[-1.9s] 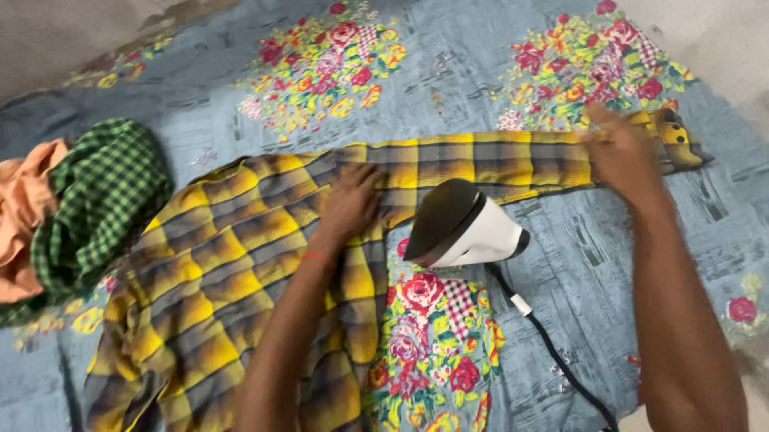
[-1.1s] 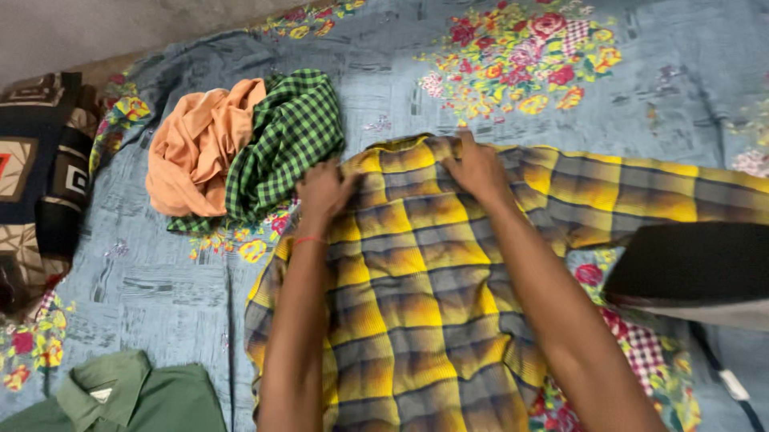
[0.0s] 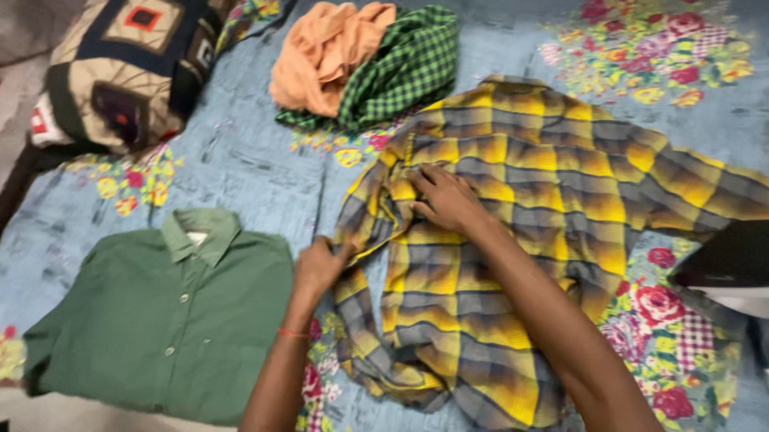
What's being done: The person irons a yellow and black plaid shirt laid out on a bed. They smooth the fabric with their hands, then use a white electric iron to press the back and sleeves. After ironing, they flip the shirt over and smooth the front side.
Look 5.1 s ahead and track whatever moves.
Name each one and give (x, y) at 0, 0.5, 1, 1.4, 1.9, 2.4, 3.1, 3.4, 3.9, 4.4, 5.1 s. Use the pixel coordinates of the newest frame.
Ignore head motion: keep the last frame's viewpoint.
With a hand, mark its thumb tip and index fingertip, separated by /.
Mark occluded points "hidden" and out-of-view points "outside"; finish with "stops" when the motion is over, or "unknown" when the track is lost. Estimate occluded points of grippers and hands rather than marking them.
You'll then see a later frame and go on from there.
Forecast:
yellow and black plaid shirt: (493, 234) (505, 223) (481, 216) (459, 209) (442, 199) (448, 185) (454, 196) (453, 196) (455, 190) (460, 188) (447, 192)
left hand: (350, 246)/(328, 248) (268, 251)/(268, 232) (211, 222)/(210, 217) (222, 232)/(217, 235) (165, 237)/(169, 237) (121, 181)/(118, 187) (117, 178)/(96, 192) (144, 187)/(136, 184) (212, 150)/(199, 143) (239, 141)/(228, 138) (248, 164)/(232, 151)
right hand: (414, 205)/(411, 171) (411, 209)/(410, 176) (337, 234)/(320, 189) (253, 259)/(223, 222) (310, 166)/(309, 157) (400, 122)/(405, 120) (408, 120)/(419, 103) (424, 100)/(432, 92) (355, 110)/(357, 91) (344, 130)/(343, 118) (300, 174)/(294, 148)

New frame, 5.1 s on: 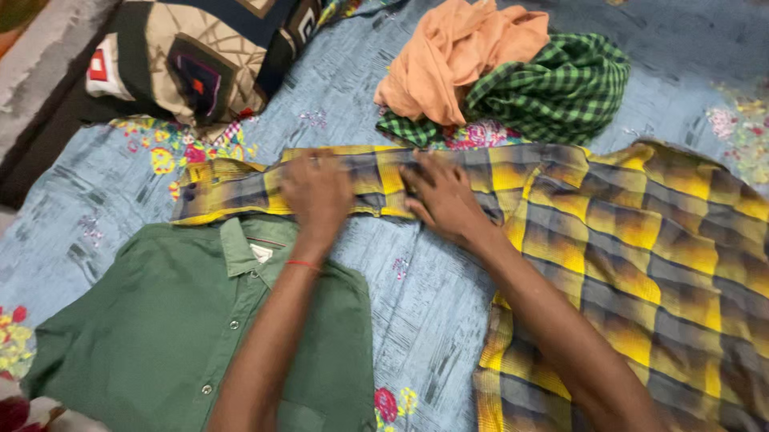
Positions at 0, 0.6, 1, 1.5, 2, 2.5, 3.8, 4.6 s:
yellow and black plaid shirt: (613, 288) (593, 271) (617, 288) (621, 325) (633, 344) (630, 333) (606, 374) (570, 361)
left hand: (343, 174)/(328, 155) (213, 169)/(186, 168) (307, 149)/(303, 130) (521, 196)/(506, 158) (491, 277)/(468, 259) (488, 416)/(495, 390) outside outside
right hand: (406, 204)/(403, 168) (383, 237)/(378, 194) (387, 210)/(381, 177) (620, 206)/(644, 173) (729, 337)/(744, 308) outside outside outside

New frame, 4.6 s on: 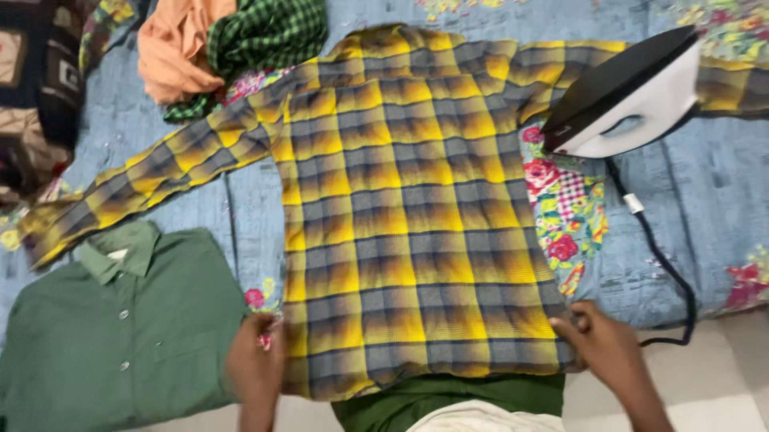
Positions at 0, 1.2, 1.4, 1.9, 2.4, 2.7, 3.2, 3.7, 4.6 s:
yellow and black plaid shirt: (406, 216) (399, 189) stops
left hand: (278, 321)/(269, 315) (334, 237)/(307, 205) (320, 227)/(310, 186) (342, 125)/(325, 98) (295, 108)/(279, 83) (363, 94)/(354, 69) (281, 128)/(266, 100) (313, 220)/(292, 187) (376, 335)/(371, 301)
right hand: (556, 324)/(576, 314) (468, 194)/(493, 157) (447, 180)/(455, 145) (434, 92)/(449, 65) (423, 78)/(432, 49) (386, 95)/(388, 65) (439, 88)/(457, 64) (458, 182)/(472, 152) (421, 328)/(407, 311)

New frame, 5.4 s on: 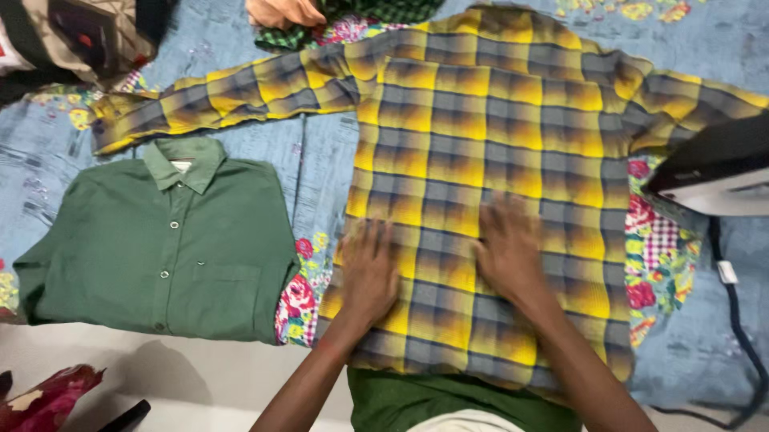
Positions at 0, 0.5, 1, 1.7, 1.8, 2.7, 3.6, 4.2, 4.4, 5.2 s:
left hand: (395, 270)/(386, 222) (325, 128)/(301, 103) (303, 111)/(296, 91) (201, 130)/(174, 115) (202, 130)/(177, 114) (384, 80)/(373, 57) (436, 120)/(419, 86) (411, 190)/(394, 151) (396, 196)/(389, 157) (453, 287)/(452, 245)
right hand: (474, 243)/(485, 205) (376, 130)/(384, 98) (359, 99)/(363, 71) (329, 101)/(333, 72) (330, 100)/(335, 71) (428, 77)/(441, 45) (531, 130)/(556, 104) (551, 200)/(586, 177) (547, 202)/(575, 178) (454, 284)/(457, 259)

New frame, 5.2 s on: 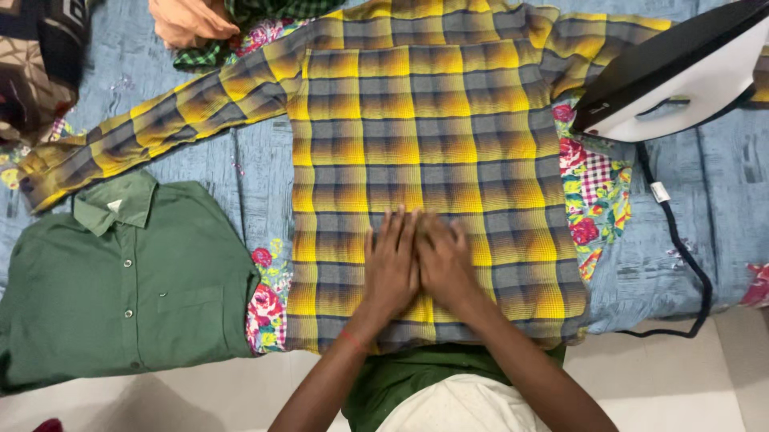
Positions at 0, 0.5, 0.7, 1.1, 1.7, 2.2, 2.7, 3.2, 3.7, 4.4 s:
white and black electric iron: (675, 78) (675, 78) (675, 78) (674, 62) (438, 87) (386, 60) (367, 48) (338, 66) (353, 76) (433, 56)
left hand: (416, 251)/(406, 211) (371, 269)/(361, 241) (546, 211)/(552, 187) (694, 117)/(687, 89) (384, 75)/(370, 41) (341, 81)/(322, 52) (338, 84)/(321, 52) (326, 90)/(301, 48) (329, 93)/(302, 51) (380, 93)/(362, 53)
right hand: (416, 249)/(415, 224) (563, 242)/(575, 228) (586, 185)/(594, 189) (671, 93)/(708, 68) (437, 70)/(439, 39) (384, 37)/outside (367, 30)/outside (335, 46)/(308, 12) (352, 54)/(333, 17) (435, 30)/outside

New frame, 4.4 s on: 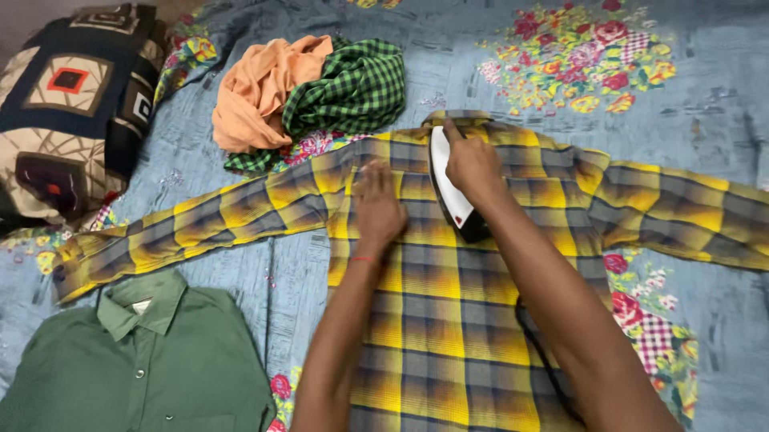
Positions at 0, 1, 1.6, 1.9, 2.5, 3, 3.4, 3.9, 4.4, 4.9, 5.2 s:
white and black electric iron: (459, 180) (526, 186) (555, 248) (534, 236) (492, 244) (441, 244) (410, 294) (367, 318) (355, 282) (417, 264) (475, 306)
left hand: (399, 202)/(383, 164) (444, 197)/(433, 161) (443, 208)/(431, 173) (446, 230)/(432, 195) (417, 243)/(407, 211) (366, 266)/(349, 232) (341, 291)/(317, 255) (327, 285)/(312, 255) (332, 266)/(318, 234) (376, 282)/(353, 248) (367, 286)/(342, 252)
right hand: (460, 152)/(447, 118) (532, 162)/(524, 123) (550, 223)/(540, 176) (530, 212)/(517, 166) (485, 215)/(475, 172) (436, 216)/(423, 172) (409, 269)/(392, 219) (374, 288)/(350, 239) (359, 251)/(331, 211) (416, 227)/(395, 188) (473, 273)/(453, 226)

